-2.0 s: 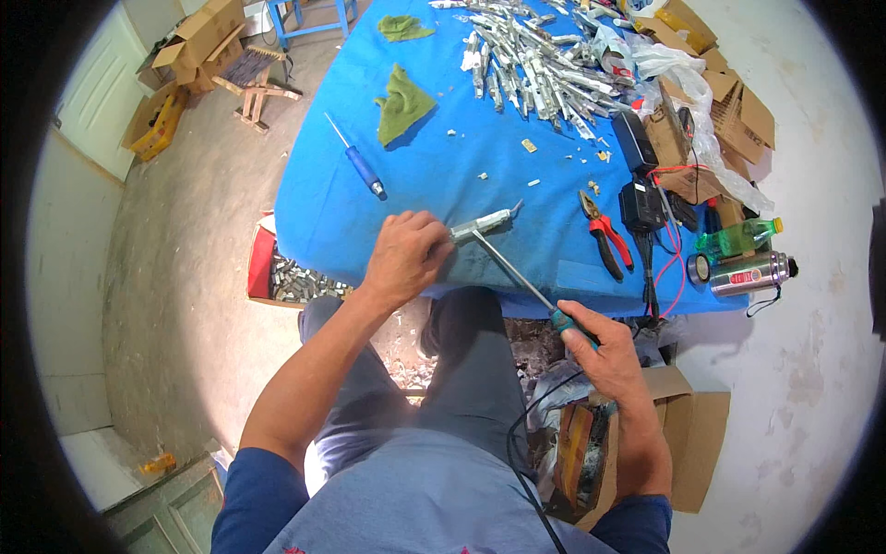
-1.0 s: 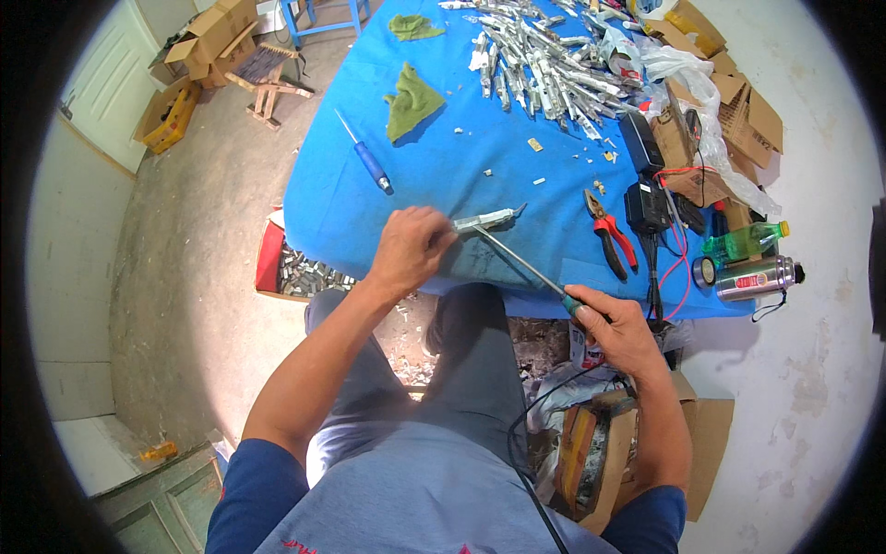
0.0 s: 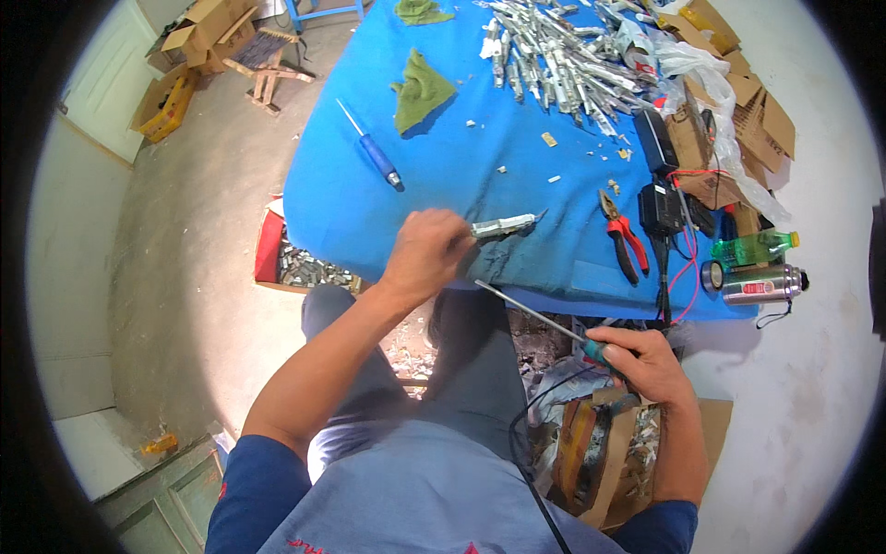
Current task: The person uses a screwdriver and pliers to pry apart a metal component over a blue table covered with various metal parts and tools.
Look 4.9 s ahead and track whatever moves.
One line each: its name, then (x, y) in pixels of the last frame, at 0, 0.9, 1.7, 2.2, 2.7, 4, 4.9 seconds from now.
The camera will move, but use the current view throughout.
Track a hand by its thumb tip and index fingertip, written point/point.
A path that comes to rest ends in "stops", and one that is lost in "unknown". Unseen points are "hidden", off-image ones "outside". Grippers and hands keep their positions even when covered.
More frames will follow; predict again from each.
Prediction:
long screwdriver with teal handle: (556, 327) (568, 288) (565, 289) (565, 288) (570, 278) (561, 280) (556, 281)
silver metal strip component with wires: (498, 227) (501, 225) (496, 226) (495, 223) (493, 224) (491, 218) (486, 208)
left hand: (468, 242)/(463, 237) (469, 241)/(463, 237) (463, 236)/(456, 231) (464, 237)/(456, 233) (464, 239)/(456, 235) (464, 236)/(454, 233) (460, 225)/(450, 222)
right hand: (603, 352)/(587, 332) (600, 327)/(593, 297) (598, 320)/(582, 297) (595, 323)/(584, 299) (607, 310)/(592, 290) (595, 313)/(585, 290) (584, 313)/(576, 286)

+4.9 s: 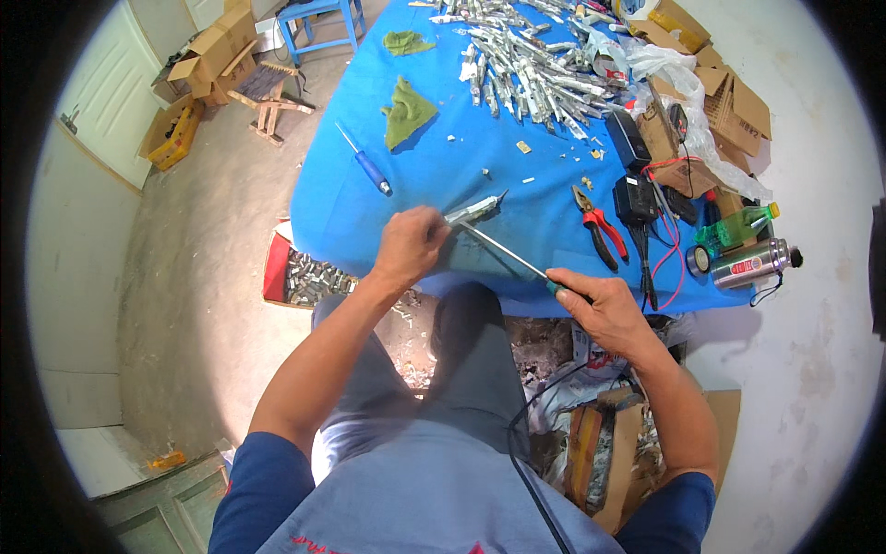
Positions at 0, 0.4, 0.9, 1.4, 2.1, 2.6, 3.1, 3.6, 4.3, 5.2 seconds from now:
long screwdriver with teal handle: (533, 269) (535, 263) (527, 263) (564, 266) (480, 191) (478, 171) (484, 173) (530, 211) (483, 213) (548, 313)
silver metal strip component with wires: (469, 213) (470, 216) (465, 211) (477, 223) (472, 237) (471, 229) (478, 231) (482, 221) (458, 225) (475, 230)
left hand: (447, 230)/(438, 227) (448, 234)/(440, 232) (448, 233)/(440, 232) (452, 234)/(442, 232) (449, 225)/(437, 237) (453, 244)/(443, 235) (452, 234)/(443, 232) (461, 218)/(439, 227) (457, 243)/(446, 245) (459, 246)/(451, 240)
right hand: (562, 296)/(553, 273) (566, 290)/(557, 270) (558, 281)/(543, 270) (575, 301)/(583, 269) (494, 239)/(501, 209) (496, 216)/(497, 195) (499, 216)/(498, 203) (502, 234)/(504, 232) (472, 244)/(465, 237) (575, 357)/(576, 327)

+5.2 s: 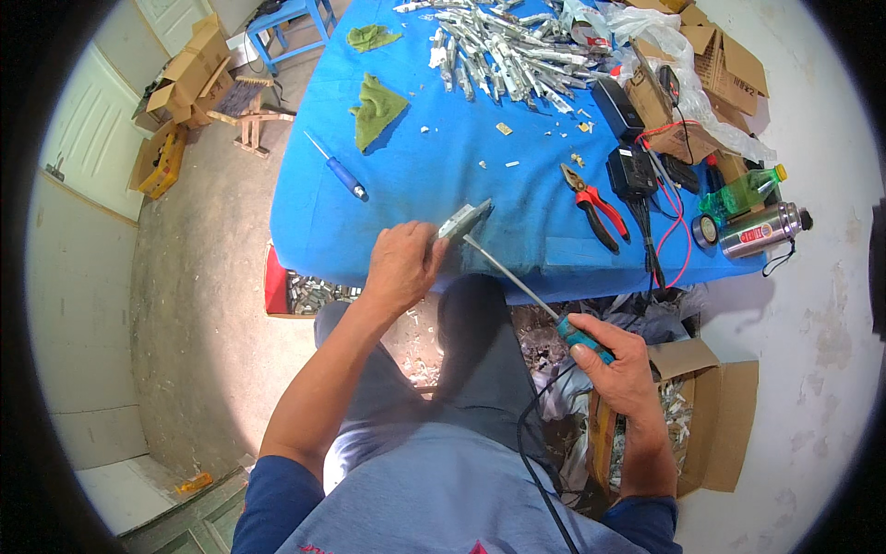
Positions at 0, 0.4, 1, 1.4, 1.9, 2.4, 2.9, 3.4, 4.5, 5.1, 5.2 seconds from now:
long screwdriver with teal handle: (543, 305) (533, 297) (534, 289) (528, 291) (528, 283) (532, 288) (572, 259) (486, 226) (497, 221) (465, 227) (443, 220)
silver metal strip component with wires: (458, 223) (457, 221) (459, 223) (458, 225) (459, 225) (461, 228) (462, 230) (463, 246) (484, 254) (479, 267) (470, 254)
left hand: (443, 242)/(434, 236) (443, 241)/(433, 240) (443, 240)/(433, 239) (445, 258)/(431, 248) (442, 254)/(433, 238) (444, 258)/(434, 245) (447, 258)/(434, 251) (457, 272)/(440, 270) (479, 305)/(465, 301) (443, 272)/(425, 248) (447, 265)/(429, 237)
right hand: (576, 350)/(575, 317) (563, 337)/(561, 305) (564, 325)/(561, 299) (560, 326)/(554, 300) (558, 319)/(552, 295) (564, 325)/(559, 303) (574, 296)/(567, 292) (474, 270)/(481, 258) (491, 280)/(496, 253) (504, 269)/(488, 251) (491, 254)/(473, 237)

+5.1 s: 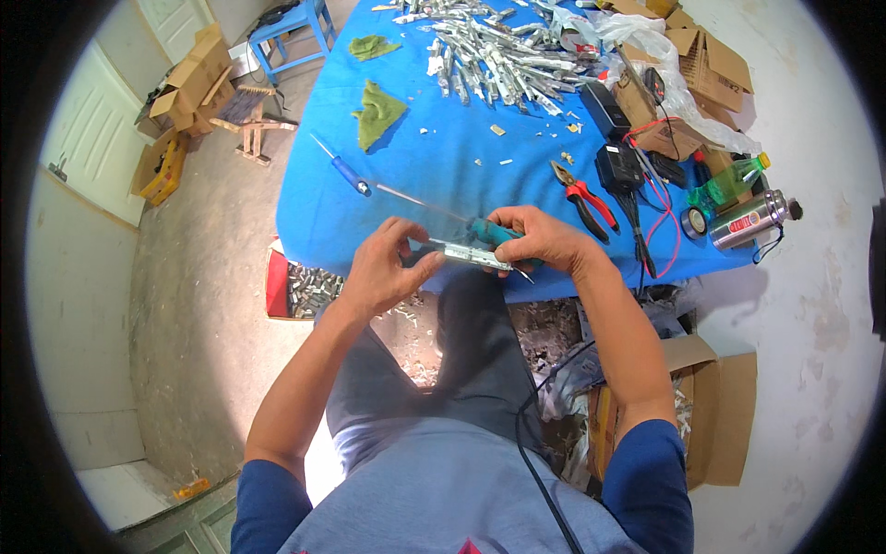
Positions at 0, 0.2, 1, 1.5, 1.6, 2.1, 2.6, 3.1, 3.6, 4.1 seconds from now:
long screwdriver with teal handle: (461, 219) (440, 213) (542, 276) (528, 280) (528, 280) (529, 266) (519, 261) (512, 265) (530, 264) (524, 250)
silver metal strip component with wires: (475, 256) (466, 246) (456, 224) (457, 222) (458, 222) (459, 221) (455, 216) (452, 207) (458, 219) (458, 216)
left hand: (441, 262)/(424, 240) (445, 256)/(428, 231) (442, 237)/(432, 224) (441, 236)/(434, 223) (441, 237)/(433, 223) (443, 237)/(435, 224) (444, 234)/(435, 222) (444, 227)/(432, 220) (447, 235)/(437, 225) (447, 235)/(437, 226)
right hand: (498, 257)/(483, 242) (486, 243)/(469, 230) (573, 320)/(573, 288) (561, 319)/(558, 291) (562, 318)/(558, 289) (566, 305)/(555, 277) (556, 299)/(547, 272) (542, 300)/(539, 277) (570, 295)/(562, 272) (560, 281)/(551, 257)

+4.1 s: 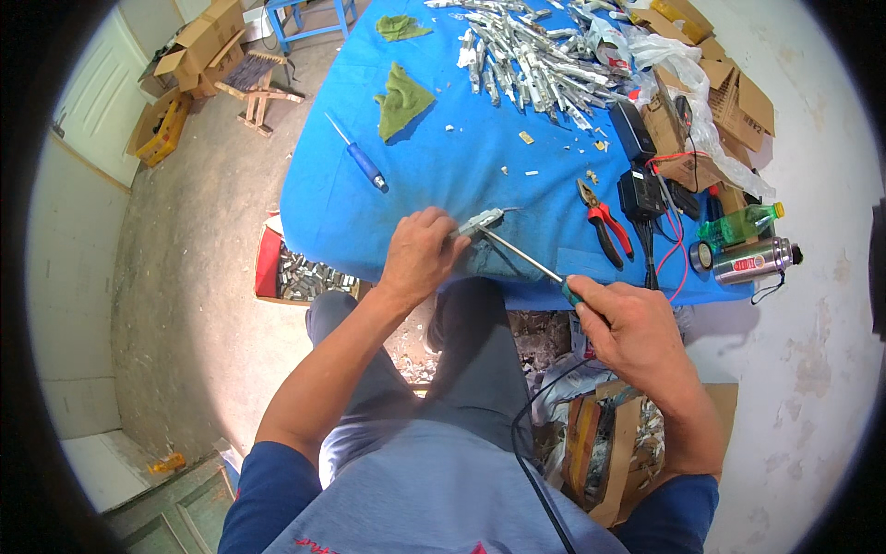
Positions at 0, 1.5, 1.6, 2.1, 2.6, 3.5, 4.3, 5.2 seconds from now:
long screwdriver with teal handle: (551, 274) (545, 289) (544, 290) (543, 293) (541, 291) (539, 290) (534, 293) (522, 290)
silver metal strip component with wires: (478, 223) (478, 226) (478, 227) (478, 226) (475, 226) (471, 226) (456, 226) (447, 229)
right hand: (583, 310)/(577, 285) (572, 329)/(571, 301) (572, 329)/(571, 301) (573, 334)/(571, 306) (573, 333)/(569, 305) (569, 327)/(564, 302) (562, 331)/(559, 307) (552, 328)/(548, 305)

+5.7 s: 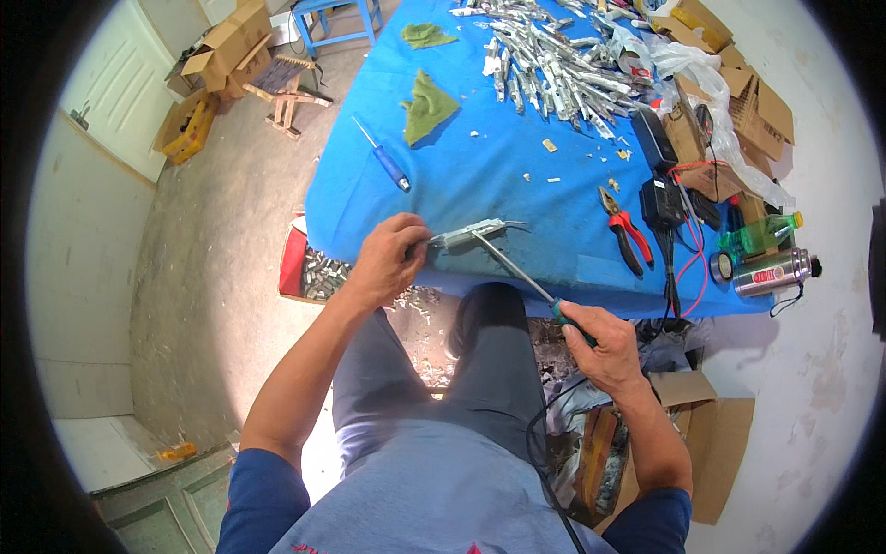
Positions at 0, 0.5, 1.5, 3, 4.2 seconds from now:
long screwdriver with teal handle: (540, 291) (547, 292) (544, 296) (548, 298) (566, 307)
silver metal strip component with wires: (469, 233) (476, 237) (477, 235) (476, 245) (488, 254)
left hand: (421, 246)/(427, 236) (431, 252)/(434, 241) (434, 250)/(437, 242) (437, 246)/(438, 240) (451, 252)/(448, 247)
right hand: (569, 329)/(565, 304) (576, 332)/(573, 310) (569, 336)/(568, 312) (577, 333)/(572, 307) (595, 334)/(591, 309)

